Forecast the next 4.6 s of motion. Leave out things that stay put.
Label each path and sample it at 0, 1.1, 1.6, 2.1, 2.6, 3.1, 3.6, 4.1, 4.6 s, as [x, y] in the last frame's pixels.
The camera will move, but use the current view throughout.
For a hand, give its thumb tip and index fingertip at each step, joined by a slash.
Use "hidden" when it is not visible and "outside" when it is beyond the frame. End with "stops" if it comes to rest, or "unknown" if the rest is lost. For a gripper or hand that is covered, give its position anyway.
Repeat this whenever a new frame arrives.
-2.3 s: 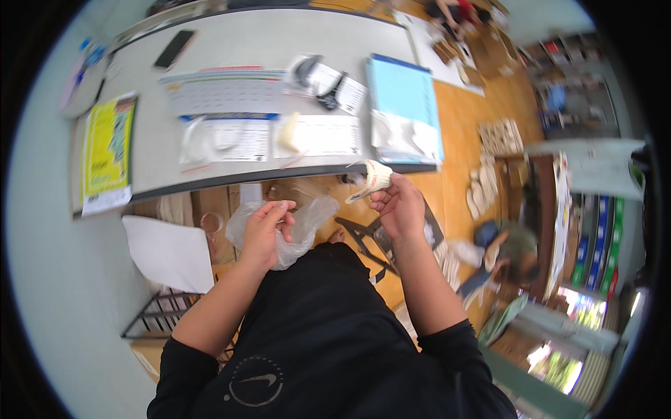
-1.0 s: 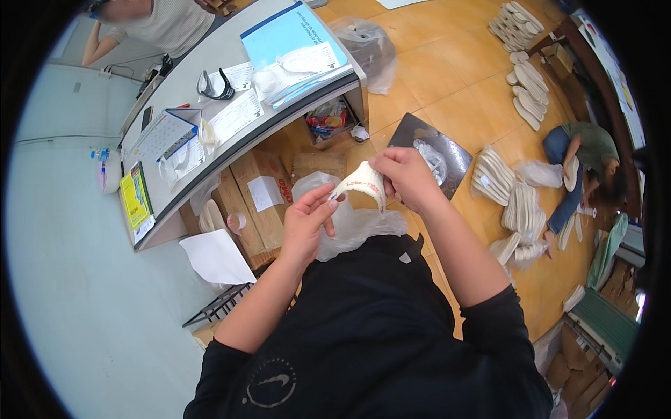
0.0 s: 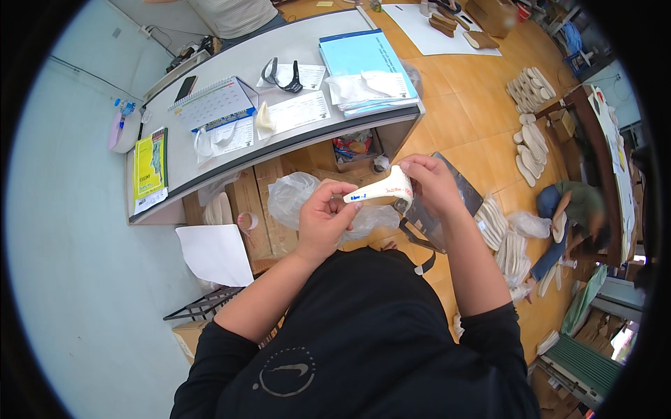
cream heel counter with handwriting: [390, 186] [373, 197] [385, 177] [406, 176] [372, 184] [324, 155] [328, 148] [332, 140] [314, 176]
large translucent white plastic bag: [309, 204] [295, 223] [303, 228] [333, 213] [324, 220] [284, 244] [263, 247] [266, 242] [278, 240]
paper form with attached cream heel sample: [292, 113] [292, 113] [292, 113] [292, 113] [292, 113] [292, 113] [284, 118] [284, 134] [289, 140]
left hand: [359, 205]/[356, 192] [349, 216]/[347, 204] [343, 226]/[331, 220] [327, 215]/[327, 223] [295, 232]/[296, 229] [259, 263]/[262, 259] [252, 271]/[254, 268] [259, 260]/[256, 252] [260, 251]/[259, 244]
right hand: [403, 165]/[394, 168] [387, 176]/[381, 180] [401, 163]/[393, 165] [426, 168]/[419, 167] [367, 162]/[362, 165] [315, 135]/[316, 137] [309, 130]/[316, 103] [311, 141]/[321, 121] [313, 157]/[314, 155]

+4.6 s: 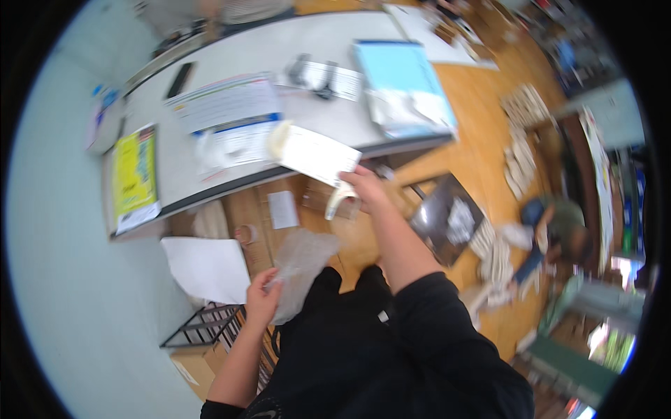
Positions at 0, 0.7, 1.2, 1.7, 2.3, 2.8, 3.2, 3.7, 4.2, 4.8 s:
cream heel counter with handwriting: [340, 197] [430, 280] [431, 279] [471, 240] [471, 212] [473, 224] [470, 237] [437, 252] [429, 243] [411, 239]
large translucent white plastic bag: [300, 267] [378, 242] [417, 274] [428, 291] [446, 274] [462, 257] [461, 274] [456, 296] [407, 284] [409, 279]
small crinkled clear plastic bag: [459, 221] [459, 221] [459, 221] [459, 221] [454, 219] [458, 228] [456, 231] [438, 241] [420, 231] [421, 232]
paper form with attached cream heel sample: [317, 155] [438, 252] [433, 246] [447, 227] stops
left hand: [280, 281]/[278, 271] [370, 269]/[368, 265] [407, 282]/[401, 277] [413, 285]/[408, 282] [460, 236]/[447, 229] [459, 230]/[457, 232] [450, 238]/[456, 238] [448, 242]/[452, 244] [383, 220]/[390, 222] [402, 229]/[402, 223]
right hand: [341, 176]/[339, 173] [439, 268]/[436, 265] [438, 269]/[435, 268] [476, 228]/[472, 234] [472, 222]/[475, 217] [469, 237]/[474, 233] [464, 257]/[465, 248] [449, 257]/[453, 238] [446, 233]/[442, 236] [465, 231]/[474, 222]

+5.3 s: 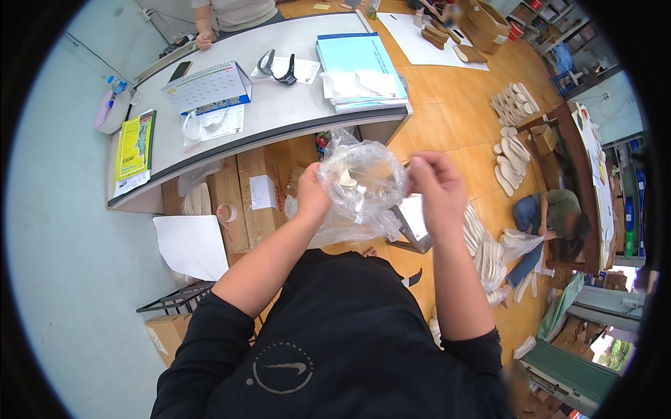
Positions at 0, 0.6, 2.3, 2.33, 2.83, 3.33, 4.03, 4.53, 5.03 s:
cream heel counter with handwriting: [347, 180] [332, 176] hidden hidden hidden hidden hidden hidden hidden
large translucent white plastic bag: [344, 224] [319, 213] [359, 209] [358, 210] [374, 221] [360, 252] [409, 219] [395, 232] [376, 239]
small crinkled clear plastic bag: [363, 178] [373, 191] hidden hidden hidden hidden hidden hidden hidden
paper form with attached cream heel sample: [414, 216] [414, 216] [414, 216] [414, 216] [414, 216] [411, 224] [491, 269] [413, 223] [418, 210]
left hand: [337, 172]/[336, 168] [332, 177]/[329, 173] [357, 192]/[371, 200] [353, 193]/[365, 200] [332, 204]/[339, 202] [331, 235]/[331, 238] [388, 187]/[391, 192] [378, 204]/[369, 205] [356, 226]/[352, 227]
right hand: [420, 161]/[419, 151] [460, 163]/[466, 148] [356, 194]/[356, 186] [354, 193]/[355, 184] [379, 245]/[375, 242] [426, 235]/[429, 238] [492, 285]/[492, 286] [428, 229]/[428, 228] [437, 211]/[438, 210]

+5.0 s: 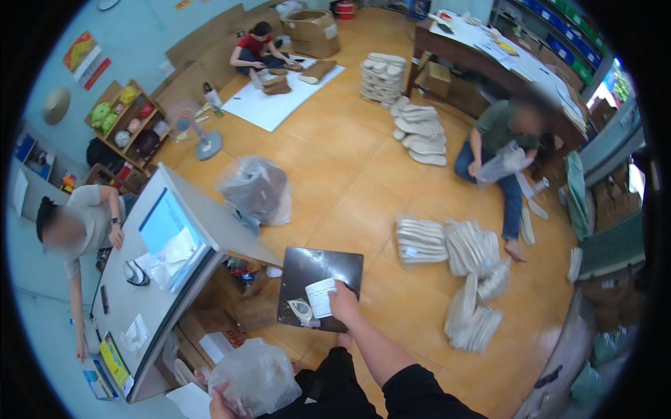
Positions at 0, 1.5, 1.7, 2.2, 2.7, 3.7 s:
large translucent white plastic bag: [254, 379] [261, 362] [242, 359] [220, 350] [270, 354] [231, 362]
small crinkled clear plastic bag: hidden [304, 341] [274, 354] [267, 346] [292, 332] [318, 383]
paper form with attached cream heel sample: [319, 300] hidden hidden hidden [298, 318] [298, 318]
left hand: [219, 386]/[229, 381] [189, 366]/[210, 352] [175, 337]/[202, 325] [236, 351]/[262, 353] [248, 372]/[253, 367] [251, 369]/[263, 365]
right hand: [332, 292]/[336, 287] [327, 345]/[328, 339] [308, 362]/[302, 357] [201, 416]/[192, 397] [276, 370]/[281, 364] [334, 369]/[334, 361]

